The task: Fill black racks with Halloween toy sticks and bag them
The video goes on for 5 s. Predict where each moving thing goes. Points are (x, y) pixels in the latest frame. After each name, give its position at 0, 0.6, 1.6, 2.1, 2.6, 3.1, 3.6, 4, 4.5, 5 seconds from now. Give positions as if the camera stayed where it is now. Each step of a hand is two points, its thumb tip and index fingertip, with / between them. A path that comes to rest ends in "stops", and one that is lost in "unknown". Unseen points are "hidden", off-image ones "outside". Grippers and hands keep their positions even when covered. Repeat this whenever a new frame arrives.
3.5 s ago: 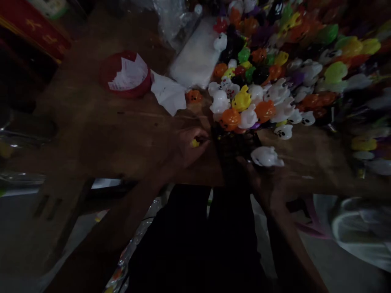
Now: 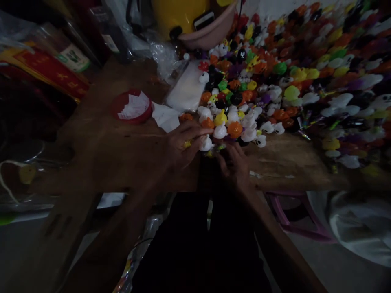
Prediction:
small yellow plastic piece: (187, 144) (195, 133) (197, 133) (212, 144) (212, 144) (213, 144) (213, 146) (211, 148) (209, 148) hidden
white ghost toy stick: (206, 143) (208, 145) (208, 147) (219, 158) (219, 157) hidden hidden hidden hidden hidden
yellow toy stick: (211, 152) (213, 151) (223, 159) (223, 159) (223, 159) (223, 159) (223, 159) hidden hidden hidden
orange pumpkin toy stick: hidden hidden (295, 137) (259, 144) (259, 160) (250, 149) (246, 146) (248, 149) (234, 151) (238, 152)
left hand: (204, 134)/(212, 130) (213, 133)/(216, 129) (212, 136)/(213, 134) (222, 144)/(223, 143) (224, 144)/(225, 145) (225, 144)/(225, 144) (225, 145)/(225, 145) (226, 146)/(224, 145) (230, 143)/(228, 145) (242, 160)/(240, 145)
right hand: (218, 151)/(214, 144) (218, 157)/(210, 151) (292, 160)/(292, 157) (249, 166)/(247, 165) (241, 174)/(240, 169) (229, 159)/(230, 158) (224, 157)/(225, 157) (224, 157)/(225, 158) (221, 159)/(220, 159) (222, 160)/(220, 158)

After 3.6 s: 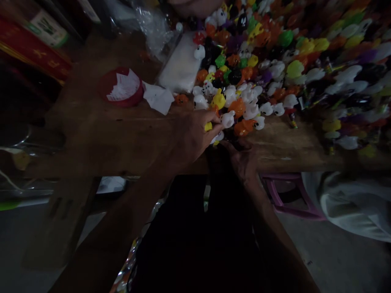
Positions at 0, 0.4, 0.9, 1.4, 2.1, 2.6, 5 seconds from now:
black plastic rack: (222, 156) (222, 156) (222, 156) (222, 156) (232, 154) (238, 152) (239, 152)
small yellow plastic piece: (208, 127) (206, 129) (204, 128) hidden hidden (217, 131) hidden
orange pumpkin toy stick: (244, 128) (246, 131) (232, 134) (234, 134) (230, 128) (224, 130) hidden
lime green toy stick: (294, 69) (294, 69) (294, 69) (294, 69) (294, 69) (294, 69) (303, 74)
left hand: (221, 125)/(221, 126) (222, 127)/(221, 126) (226, 122)/(224, 125) (239, 141)/(237, 125) (233, 130)/(230, 126) (229, 134)/(228, 128) (233, 126)/(234, 125)
right hand: (221, 139)/(221, 140) (220, 139)/(222, 141) (217, 142)/(217, 143) (219, 143)/(217, 141) (245, 139)/(242, 135) (291, 129)/(286, 130) (301, 92)/(303, 95)

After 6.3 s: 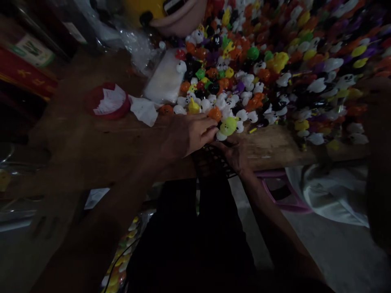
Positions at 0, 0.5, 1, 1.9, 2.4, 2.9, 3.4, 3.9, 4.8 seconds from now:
black plastic rack: hidden (211, 159) (220, 160) (218, 160) (222, 160) (220, 160) (222, 159) (216, 161) (211, 159)
small yellow plastic piece: hidden hidden hidden (211, 132) (213, 130) (216, 128) (220, 125) (228, 121) (222, 119)
lime green toy stick: (229, 126) (223, 133) (223, 135) (220, 131) (219, 132) stops
black toy stick: hidden hidden hidden hidden hidden hidden (255, 129) (247, 128) (236, 127)
right hand: (212, 141)/(212, 140) (210, 144)/(210, 142) (250, 138)/(242, 132) (226, 130)/(225, 133) (226, 132)/(219, 135) (276, 132)/(270, 132) (230, 138)/(228, 142) unknown

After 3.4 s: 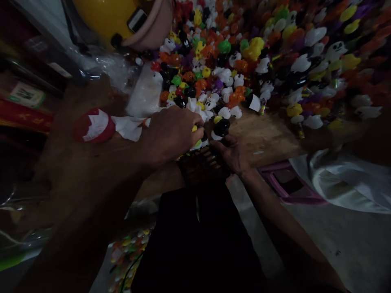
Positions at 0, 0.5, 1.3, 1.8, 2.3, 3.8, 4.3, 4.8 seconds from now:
black plastic rack: (203, 164) (199, 166) (193, 165) (187, 167) (192, 164) (195, 163) (198, 164) (197, 158)
small yellow plastic piece: (194, 129) (203, 123) (195, 122) (190, 121) (165, 111) hidden hidden hidden
black toy stick: (222, 128) (215, 129) (204, 130) (200, 132) (200, 126) stops
left hand: (198, 127)/(198, 126) (198, 125)/(201, 124) (194, 127)/(196, 128) (191, 122)/(195, 124) (181, 111)/(189, 111) (185, 167)/(191, 162) (187, 170)/(190, 167) (185, 164)/(186, 158)

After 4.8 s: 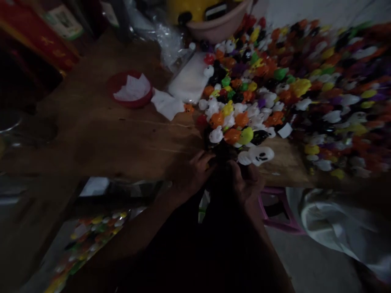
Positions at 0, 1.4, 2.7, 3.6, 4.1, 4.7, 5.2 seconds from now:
black plastic rack: (225, 161) (244, 167) (219, 168) (223, 167) (227, 164) (225, 169) (228, 163)
small yellow plastic piece: hidden (229, 177) hidden (197, 157) (200, 156) (203, 156) hidden
white skull-face toy stick: (259, 155) (270, 135) (270, 135) (270, 135) (270, 135) (253, 159) (240, 153)
orange pumpkin toy stick with white collar: hidden (320, 169) (234, 156) (217, 150) (221, 152) stops
left hand: (211, 163)/(214, 157) (240, 175)/(245, 163) (205, 158)/(207, 154) (204, 158)/(204, 155) (211, 159)/(204, 160) (211, 158)/(208, 157) (215, 158)/(214, 160)
right hand: (236, 160)/(237, 161) (294, 162)/(292, 155) (216, 159)/(217, 156) (206, 157)/(204, 158) (269, 150)/(265, 152) (234, 164)/(234, 161) (225, 158)/(224, 157)

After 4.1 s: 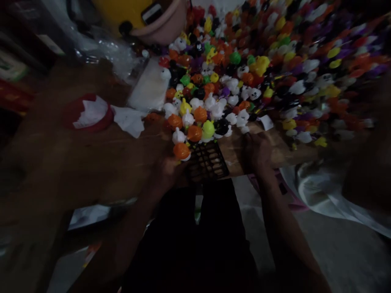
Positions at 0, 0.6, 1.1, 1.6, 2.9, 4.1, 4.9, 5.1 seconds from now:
small yellow plastic piece: (180, 158) (183, 157) hidden hidden (168, 140) (177, 142) stops
white skull-face toy stick: (243, 120) (223, 150) (212, 146) (230, 146) (182, 155) (191, 151) stops
black ghost toy stick: hidden hidden hidden hidden hidden hidden (238, 152) (228, 154)
left hand: (191, 158)/(186, 161) (192, 158)/(190, 157) (191, 157)/(193, 159) (192, 159)/(192, 159) (190, 137)/(190, 135) (189, 141)/(187, 141) stops
right hand: (249, 134)/(247, 138) (208, 159)/(209, 156) (200, 155)/(202, 154) (211, 157)/(210, 155) (190, 153)/(184, 150) (282, 101)/(292, 101) (228, 164)/(227, 162) (211, 161)/(213, 164)

